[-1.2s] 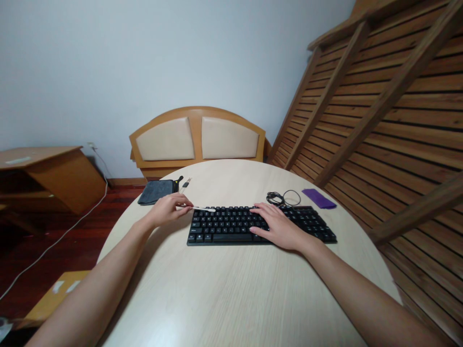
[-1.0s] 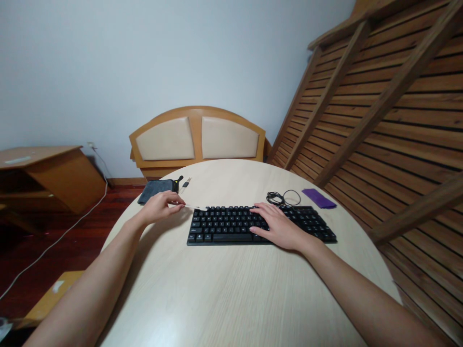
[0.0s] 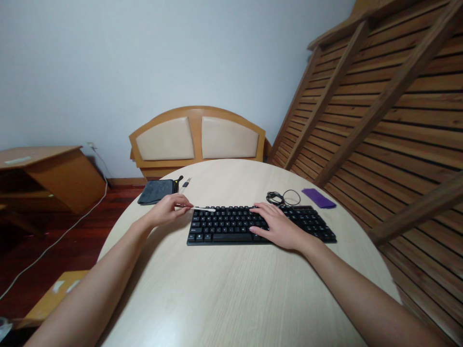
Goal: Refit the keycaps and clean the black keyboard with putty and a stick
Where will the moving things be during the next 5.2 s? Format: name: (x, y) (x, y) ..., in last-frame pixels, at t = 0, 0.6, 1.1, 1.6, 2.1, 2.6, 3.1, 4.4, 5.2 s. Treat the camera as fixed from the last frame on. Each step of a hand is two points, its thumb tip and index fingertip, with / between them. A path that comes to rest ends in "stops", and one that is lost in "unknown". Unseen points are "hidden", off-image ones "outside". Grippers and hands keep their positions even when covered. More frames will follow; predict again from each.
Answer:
thin white cleaning brush: (200, 208) (214, 209) (222, 213) (226, 213) (232, 213) (250, 213) (253, 212) (197, 212) (210, 213)
left hand: (189, 208)/(192, 210) (202, 210)/(207, 211) (208, 213)/(213, 214) (207, 215)/(218, 216) (214, 215)/(224, 215) (233, 213)/(243, 215) (235, 213)/(245, 214) (189, 209)/(188, 212) (197, 210)/(200, 212)
right hand: (251, 229)/(248, 212) (250, 229)/(249, 212) (246, 236)/(244, 215) (251, 230)/(248, 212) (262, 224)/(257, 212) (263, 223)/(258, 211) (267, 223)/(263, 208) stops

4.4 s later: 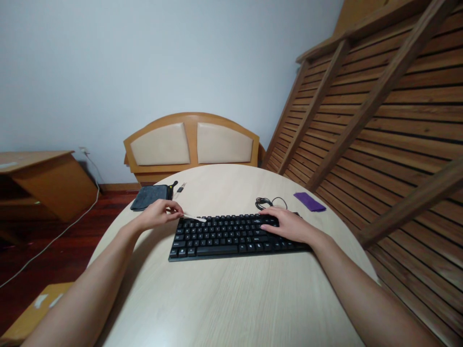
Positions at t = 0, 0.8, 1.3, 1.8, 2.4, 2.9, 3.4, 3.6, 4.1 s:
thin white cleaning brush: (191, 217) (203, 218) (211, 218) (203, 217) (219, 217) (239, 220) (260, 196) (256, 208) (266, 217)
left hand: (182, 214)/(181, 217) (191, 215)/(193, 217) (194, 218)/(203, 218) (190, 216)/(192, 217) (203, 220)/(213, 219) (226, 228)/(229, 227) (238, 257)/(240, 234) stops
right hand: (261, 226)/(257, 216) (262, 226)/(257, 215) (263, 225)/(258, 214) (263, 226)/(258, 214) (258, 220)/(254, 214) (236, 220)/(234, 230) (263, 200)/(255, 201) (266, 210)/(257, 208) (273, 217)/(264, 216)

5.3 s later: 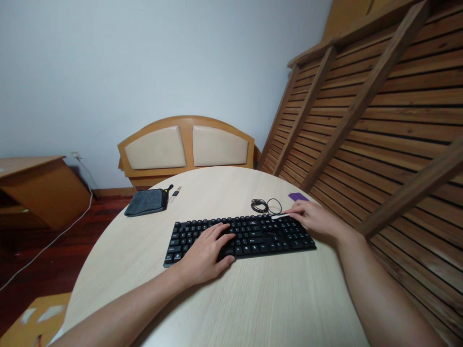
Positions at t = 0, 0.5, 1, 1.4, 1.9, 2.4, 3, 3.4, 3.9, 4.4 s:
black keyboard: (239, 236) (239, 236) (239, 236) (239, 236) (239, 236) (239, 236) (239, 236) (239, 236) (242, 237) (252, 229)
thin white cleaning brush: (283, 215) (280, 216) (280, 212) (280, 215) (280, 216) (277, 216) (254, 210) (236, 225) (196, 202) (181, 214)
left hand: (231, 258)/(236, 237) (231, 259)/(236, 237) (231, 258)/(235, 237) (231, 259)/(236, 237) (231, 258)/(236, 237) (231, 258)/(237, 237) (234, 251)/(237, 235) (235, 243)/(239, 237) (192, 204)/(189, 216) (180, 215)/(173, 224)
right hand: (287, 214)/(282, 216) (286, 214)/(281, 216) (287, 212)/(281, 214) (286, 217)/(281, 218) (286, 217)/(283, 219) (281, 218)/(277, 220) (252, 212)/(251, 214) (229, 226)/(237, 229) (230, 264)/(226, 219) (237, 248)/(237, 214)

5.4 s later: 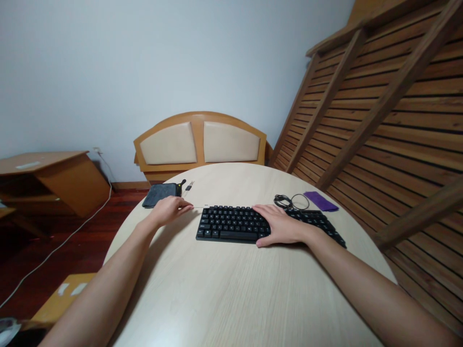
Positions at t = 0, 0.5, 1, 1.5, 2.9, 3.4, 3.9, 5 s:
thin white cleaning brush: (197, 207) (196, 204) (197, 205) (205, 206) (198, 210) (202, 211) (207, 211) (209, 211)
left hand: (193, 207)/(191, 209) (192, 205)/(190, 207) (192, 205)/(191, 209) (201, 208)/(200, 211) (193, 209)/(191, 210) (196, 211)/(197, 212) (201, 211)/(200, 214) (204, 209)/(202, 213)

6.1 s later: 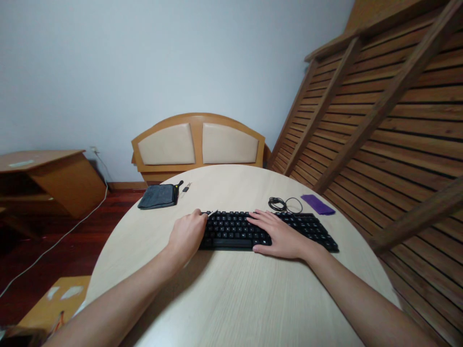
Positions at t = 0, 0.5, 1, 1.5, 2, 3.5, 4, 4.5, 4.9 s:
left hand: (200, 222)/(203, 226) (198, 217)/(196, 224) (197, 222)/(202, 225) (195, 228)/(199, 232) (193, 222)/(198, 226) (200, 213)/(206, 213) (192, 214)/(196, 217) (199, 217)/(201, 218) (196, 213)/(201, 215)

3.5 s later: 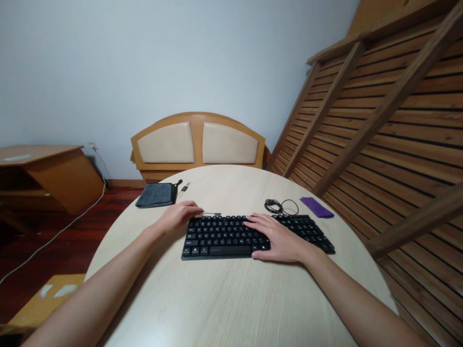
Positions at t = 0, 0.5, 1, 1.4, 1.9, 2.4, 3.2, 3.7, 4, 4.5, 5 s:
thin white cleaning brush: (208, 213) (198, 216) (204, 216) (203, 214) (206, 214) (206, 215) (214, 215) (212, 217) (213, 217) stops
left hand: (198, 212)/(204, 213) (191, 214)/(194, 217) (197, 216)/(200, 218) (195, 213)/(199, 215) (197, 213)/(202, 215) (199, 214)/(202, 216) (203, 217)/(210, 218) (204, 217)/(209, 218) (205, 216)/(211, 217) (210, 219)/(215, 220) (209, 219)/(213, 220)

